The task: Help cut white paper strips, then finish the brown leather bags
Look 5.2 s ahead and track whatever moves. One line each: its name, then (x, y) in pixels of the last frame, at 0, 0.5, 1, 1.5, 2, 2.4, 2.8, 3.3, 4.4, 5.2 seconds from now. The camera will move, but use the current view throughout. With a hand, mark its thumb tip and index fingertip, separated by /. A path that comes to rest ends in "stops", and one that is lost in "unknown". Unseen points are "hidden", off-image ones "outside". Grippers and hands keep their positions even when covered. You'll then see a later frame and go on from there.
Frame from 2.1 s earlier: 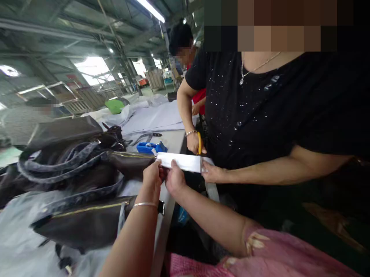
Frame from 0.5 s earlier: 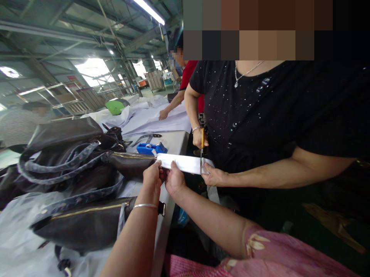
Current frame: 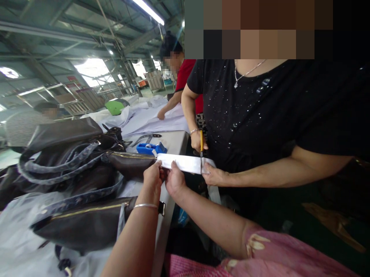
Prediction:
stack of white paper strips: (179, 163) (179, 164) (180, 163) (180, 164) (180, 163) (180, 162) (179, 162) (175, 163) (195, 197) (201, 197)
left hand: (162, 162)/(160, 166) (162, 162)/(161, 167) (162, 162)/(161, 166) (163, 162)/(161, 166) (162, 162)/(161, 165) (162, 162)/(161, 166) (162, 162)/(160, 166) (159, 163)/(158, 168) (185, 200)/(181, 200) (196, 178)/(194, 185)
right hand: (173, 162)/(166, 160) (173, 162)/(167, 160) (173, 161)/(166, 160) (173, 162)/(168, 160) (173, 161)/(166, 160) (173, 161)/(166, 160) (173, 161)/(166, 160) (171, 162)/(164, 161) (196, 180)/(196, 177) (204, 183)/(204, 178)

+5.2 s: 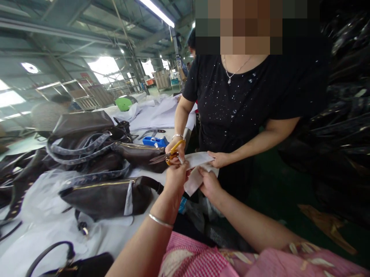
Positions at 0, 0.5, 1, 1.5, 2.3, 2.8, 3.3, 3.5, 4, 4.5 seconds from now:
stack of white paper strips: (195, 179) (202, 194) (208, 172) (212, 175) (213, 177) (215, 177) (216, 177) (215, 178) (216, 178) (216, 186)
left hand: (190, 161)/(189, 167) (190, 173)/(190, 178) (200, 182)/(200, 187) (205, 189)/(205, 191) (195, 188)/(198, 181) (208, 195)/(200, 180) (209, 194)/(206, 193) (206, 195)/(203, 194) (210, 190)/(207, 196) (212, 197)/(212, 205)
right hand: (198, 168)/(198, 165) (203, 181)/(203, 178) (211, 161)/(213, 161) (214, 169)/(213, 170) (214, 169)/(214, 167) (215, 172)/(214, 169) (221, 171)/(216, 169) (218, 172)/(215, 169) (216, 173)/(217, 169) (221, 171)/(220, 169)

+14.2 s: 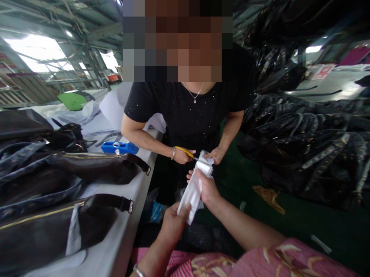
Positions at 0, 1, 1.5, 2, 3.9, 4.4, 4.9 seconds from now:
stack of white paper strips: (194, 192) (192, 191) (170, 208) (164, 227) (195, 177) (189, 186) (190, 184)
left hand: (191, 204)/(189, 212) (189, 205)/(189, 214) (160, 229)/(169, 220) (171, 220)/(175, 227) (186, 191)/(189, 190) unknown
right hand: (197, 170)/(195, 170) (194, 171)/(192, 171) (169, 182)/(165, 184) (161, 193)/(156, 198) (193, 165)/(188, 161) (182, 176)/(182, 175) (184, 176)/(185, 173)

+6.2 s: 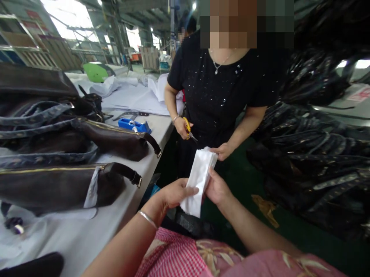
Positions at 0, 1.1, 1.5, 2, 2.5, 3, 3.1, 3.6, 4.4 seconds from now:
stack of white paper strips: (198, 182) (201, 185) (201, 185) (201, 186) (203, 181) (206, 177) stops
left hand: (201, 191)/(202, 194) (204, 193)/(202, 192) (205, 193)/(204, 191) (205, 194)/(203, 192) (205, 193)/(204, 193) (208, 187)/(204, 189) (203, 184)/(203, 192) (201, 209)/(197, 200) (202, 188)/(196, 191)
right hand: (210, 167)/(199, 166) (210, 166)/(218, 162) (209, 164)/(216, 154) (210, 165)/(216, 156) (219, 172)/(222, 161) (203, 171)/(200, 171) (205, 170)/(200, 172) (206, 169)/(200, 173) (214, 158)/(207, 160)

